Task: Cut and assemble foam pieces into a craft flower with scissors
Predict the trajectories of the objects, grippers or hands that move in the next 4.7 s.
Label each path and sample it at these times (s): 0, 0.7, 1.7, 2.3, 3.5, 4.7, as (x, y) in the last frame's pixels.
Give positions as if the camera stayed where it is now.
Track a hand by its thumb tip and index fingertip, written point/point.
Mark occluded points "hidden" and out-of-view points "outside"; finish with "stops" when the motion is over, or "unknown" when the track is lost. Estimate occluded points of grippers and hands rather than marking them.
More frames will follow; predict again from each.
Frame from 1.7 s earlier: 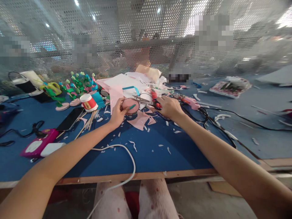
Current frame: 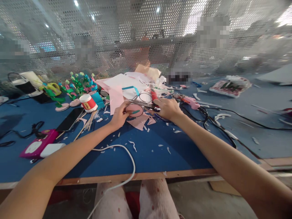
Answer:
round pink foam disc: (134, 110) (131, 107) stops
left hand: (133, 111)/(133, 104) (130, 108)/(129, 102) (130, 106)/(127, 101) (129, 106)/(127, 101) (128, 107)/(127, 100) (130, 107)/(127, 100)

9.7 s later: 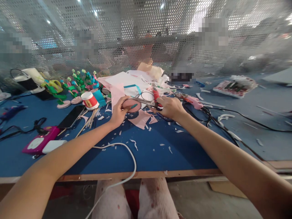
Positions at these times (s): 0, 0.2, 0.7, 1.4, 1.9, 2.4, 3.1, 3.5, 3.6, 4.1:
dark-handled metal scissors: (151, 104) (151, 104) (150, 105) (154, 103) (159, 107) stops
left hand: (130, 106)/(131, 98) (130, 106)/(131, 98) (129, 107)/(132, 99) (131, 104)/(128, 96) (132, 105)/(130, 97) (130, 106)/(130, 96) (137, 110)/(129, 94) (136, 109)/(129, 96) (136, 109)/(130, 96) (128, 103)/(134, 97)
right hand: (150, 107)/(157, 104) (151, 107)/(158, 104) (152, 108)/(158, 105) (156, 104)/(161, 99) unknown

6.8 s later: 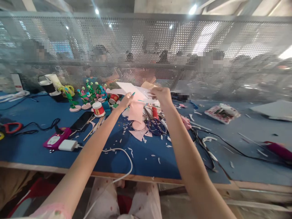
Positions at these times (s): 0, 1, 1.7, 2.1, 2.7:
pink foam sheet: (136, 108) (138, 101) (141, 102) (136, 104) (132, 110)
thin turquoise strip: (140, 106) (140, 106) (140, 106) (143, 111) (158, 87)
right hand: (151, 91)/(150, 91) (155, 97)/(157, 97) (150, 108)/(153, 105) (143, 107)/(146, 105) (154, 82)/(159, 88)

